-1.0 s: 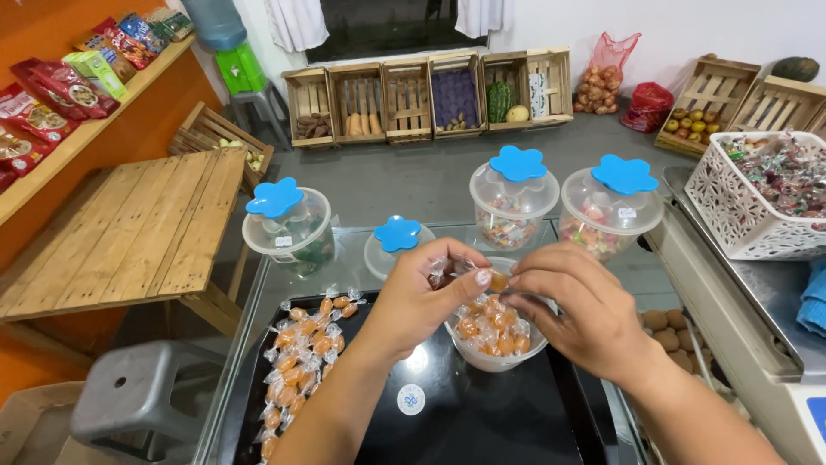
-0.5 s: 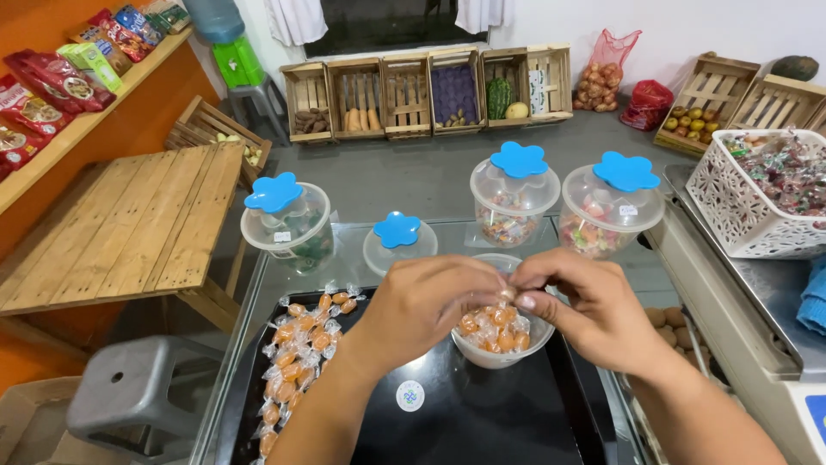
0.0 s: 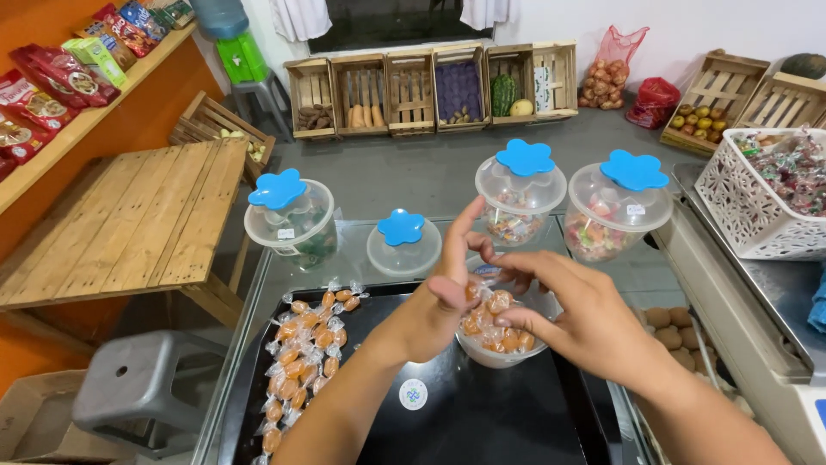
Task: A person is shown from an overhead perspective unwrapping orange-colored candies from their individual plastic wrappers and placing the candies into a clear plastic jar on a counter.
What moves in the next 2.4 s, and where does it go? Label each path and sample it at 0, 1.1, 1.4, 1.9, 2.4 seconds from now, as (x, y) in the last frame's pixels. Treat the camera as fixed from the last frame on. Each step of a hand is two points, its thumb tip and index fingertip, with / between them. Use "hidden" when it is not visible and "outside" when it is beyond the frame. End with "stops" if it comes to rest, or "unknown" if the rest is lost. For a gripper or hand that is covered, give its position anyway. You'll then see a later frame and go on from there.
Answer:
orange candy in clear wrapper: hidden (499, 300) (496, 267) (497, 273) (498, 275)
left hand: (428, 291)/(478, 206) (518, 327)/(491, 269) (506, 287)/(476, 254) (502, 266)/(472, 248) (499, 261)/(489, 260)
right hand: (499, 315)/(497, 264) (506, 291)/(501, 290) (526, 274)/(508, 254) (516, 281)/(514, 276) (517, 277)/(508, 273)

